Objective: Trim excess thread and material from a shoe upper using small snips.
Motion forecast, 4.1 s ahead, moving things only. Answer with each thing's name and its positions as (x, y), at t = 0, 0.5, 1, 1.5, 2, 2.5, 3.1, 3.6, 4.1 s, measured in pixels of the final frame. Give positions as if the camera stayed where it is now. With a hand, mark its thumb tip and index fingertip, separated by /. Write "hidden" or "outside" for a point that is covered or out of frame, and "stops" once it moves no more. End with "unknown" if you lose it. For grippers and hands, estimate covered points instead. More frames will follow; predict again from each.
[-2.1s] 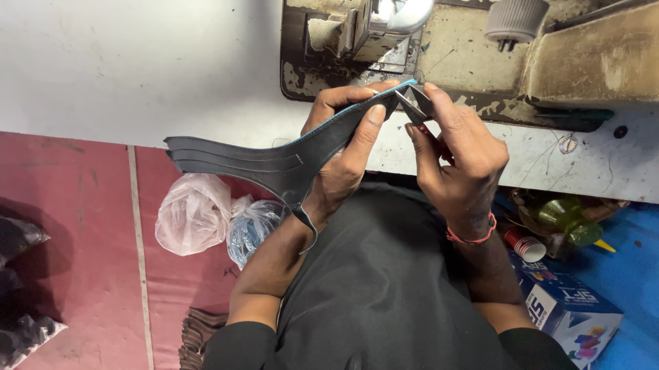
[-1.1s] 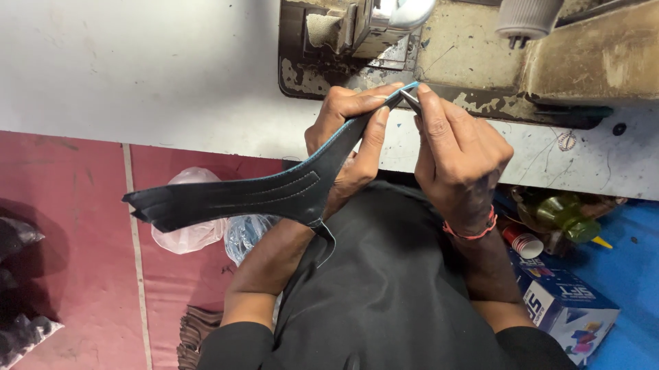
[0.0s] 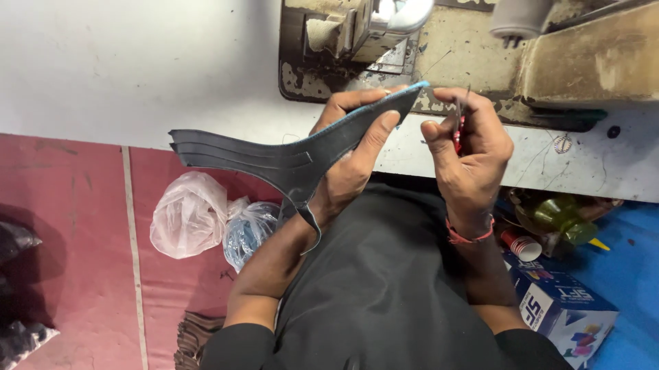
black and blue shoe upper: (299, 164) (330, 144) (340, 116) (341, 114) (347, 117) (315, 86) (342, 103) (326, 106) (316, 115)
red-handled thread snips: (459, 123) (498, 115) (525, 113) (532, 113) (538, 115) (472, 116) (401, 160) (376, 171) (358, 131)
left hand: (390, 117)/(381, 95) (414, 143)/(402, 101) (394, 126)/(368, 90) (395, 123)/(370, 85) (398, 138)/(373, 88) (343, 108)/(333, 79) (349, 135)/(346, 106) (331, 136)/(332, 110) (294, 120)/(293, 116)
right hand: (423, 119)/(440, 98) (452, 107)/(457, 107) (482, 101)/(484, 105) (490, 100)/(488, 104) (493, 101)/(494, 106) (457, 95)/(458, 85) (392, 111)/(386, 87) (375, 143)/(364, 117) (342, 137)/(332, 133)

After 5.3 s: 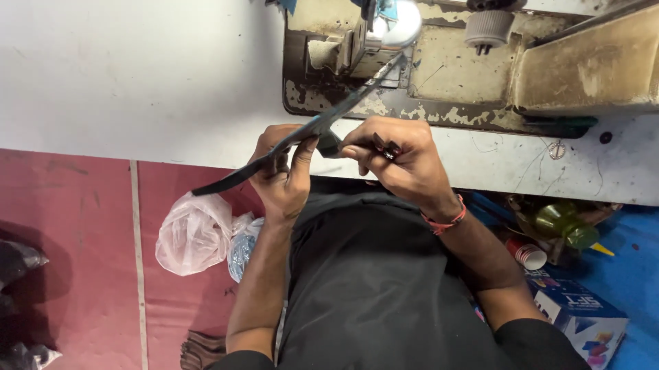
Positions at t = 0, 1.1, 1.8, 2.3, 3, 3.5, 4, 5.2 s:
black and blue shoe upper: (317, 126) (319, 125) (292, 127) (316, 128) (301, 128) (309, 139) (301, 154) (300, 159)
red-handled thread snips: (386, 149) (402, 125) (387, 146) (384, 150) (385, 152) (430, 119) (391, 143) (390, 140)
left hand: (314, 141)/(304, 134) (316, 147)/(312, 142) (304, 150)/(305, 164) (320, 150)/(312, 147) (316, 143)/(301, 131) (351, 144)/(351, 133) (338, 140)/(339, 124) (335, 136)/(340, 123)
right hand: (348, 149)/(352, 152) (361, 130)/(376, 132) (347, 144)/(346, 123) (361, 157)/(363, 153) (363, 153)/(357, 136) (395, 121)/(403, 91) (388, 152)/(397, 119) (392, 146)/(395, 115)

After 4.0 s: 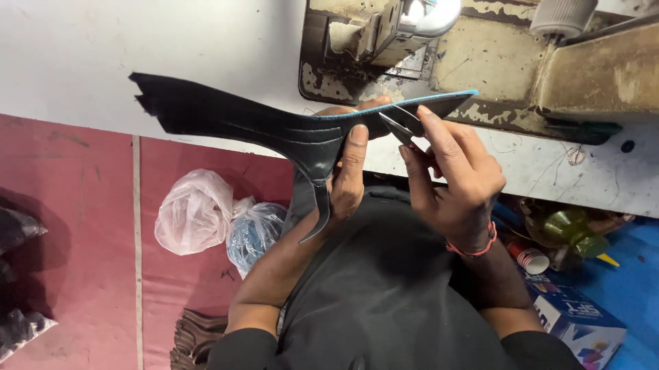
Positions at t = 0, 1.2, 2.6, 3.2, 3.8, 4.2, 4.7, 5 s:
black and blue shoe upper: (317, 139) (315, 144) (330, 116) (331, 119) (340, 112) (338, 118) (337, 119) (341, 113)
red-handled thread snips: (412, 134) (411, 130) (417, 147) (424, 125) (428, 150) (428, 131) (426, 131) (435, 151)
left hand: (357, 127)/(359, 110) (354, 123)/(360, 109) (361, 125)/(395, 115) (363, 119)/(399, 104) (370, 124)/(414, 122) (369, 122)/(414, 109) (372, 122)/(415, 114) (375, 125)/(415, 125)
right hand: (408, 143)/(422, 108) (412, 137)/(420, 104) (423, 143)/(430, 114) (410, 128)/(434, 116) (435, 147)/(441, 120) (426, 128)/(444, 109) (426, 129)/(444, 118) (443, 140)/(442, 124)

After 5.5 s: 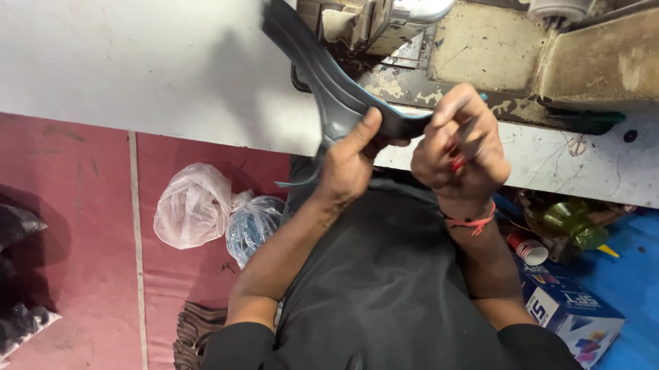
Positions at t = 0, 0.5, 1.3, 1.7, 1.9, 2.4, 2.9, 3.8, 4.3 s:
black and blue shoe upper: (342, 106) (319, 119) (364, 155) (363, 159) (360, 159) (355, 165) (259, 116) (295, 164) (296, 168)
red-handled thread snips: (460, 151) (469, 135) (420, 138) (434, 138) (424, 140) (401, 169) (449, 116) (418, 143) (416, 133)
left hand: (370, 115)/(403, 120) (363, 110)/(384, 95) (371, 123)/(368, 98) (371, 122)/(369, 103) (366, 119)/(365, 104) (351, 112)/(350, 100) (297, 113)/(297, 90) (379, 132)/(373, 106) (377, 135)/(373, 110)
right hand: (477, 134)/(447, 119) (439, 120)/(425, 126) (378, 149)/(374, 151) (383, 152)/(388, 152) (381, 156)/(386, 153) (384, 182)/(377, 172) (409, 113)/(413, 81) (393, 152)/(424, 102) (401, 142)/(424, 106)

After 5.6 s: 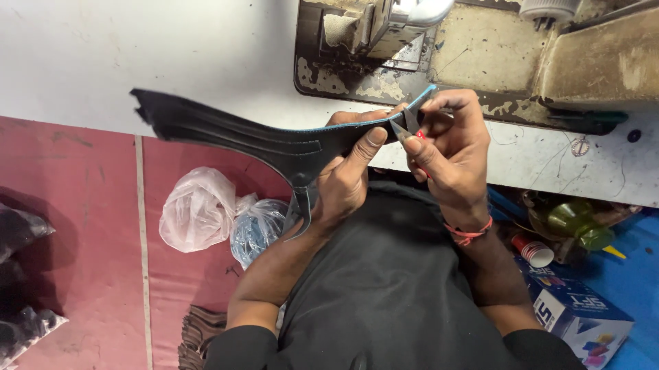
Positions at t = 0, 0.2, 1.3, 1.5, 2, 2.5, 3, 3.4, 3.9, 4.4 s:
black and blue shoe upper: (299, 151) (300, 148) (295, 149) (306, 173) (343, 217) (364, 210) (374, 212) (368, 213) (359, 215) (357, 214)
red-handled thread snips: (414, 134) (416, 142) (430, 137) (466, 135) (439, 153) (435, 160) (433, 154) (435, 152) (442, 144) (447, 132)
left hand: (379, 131)/(383, 116) (379, 131)/(383, 117) (372, 124)/(373, 108) (379, 127)/(374, 109) (371, 137)/(376, 131) (380, 143)/(378, 133) (377, 135)/(373, 133) (369, 136)/(367, 137) (372, 143)/(367, 145) (375, 144)/(371, 139)
right hand: (409, 136)/(431, 108) (413, 138)/(431, 106) (426, 139)/(432, 103) (427, 130)/(426, 118) (398, 138)/(391, 120) (408, 123)/(414, 115) (400, 131)/(405, 132) (400, 128)/(406, 129) (402, 134)/(411, 136) (403, 135)/(417, 141)

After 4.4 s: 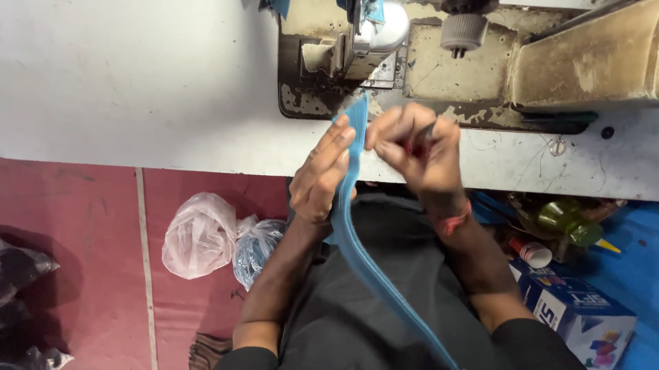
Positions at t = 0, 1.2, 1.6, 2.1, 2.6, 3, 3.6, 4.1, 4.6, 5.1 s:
black and blue shoe upper: (343, 226) (274, 191) (279, 190) (279, 188) (280, 186) (283, 188) (291, 198) (285, 187) (289, 192) (318, 226)
red-handled thread snips: (420, 144) (391, 140) (391, 139) (391, 140) (386, 142) (389, 142) (389, 142) (390, 145) (449, 147) (419, 155)
left hand: (355, 160)/(350, 155) (341, 143)/(322, 134) (346, 143)/(332, 129) (346, 142)/(334, 128) (349, 143)/(338, 128) (351, 142)/(342, 127) (355, 139)/(356, 121) (354, 146)/(346, 134) (350, 140)/(343, 129) (362, 142)/(354, 135)
right hand: (380, 149)/(394, 154) (374, 150)/(390, 109) (378, 147)/(391, 109) (380, 147)/(392, 112) (375, 150)/(387, 115) (377, 149)/(388, 115) (377, 150)/(387, 117) (378, 153)/(401, 112) (433, 129)/(413, 134) (376, 140)/(379, 135)

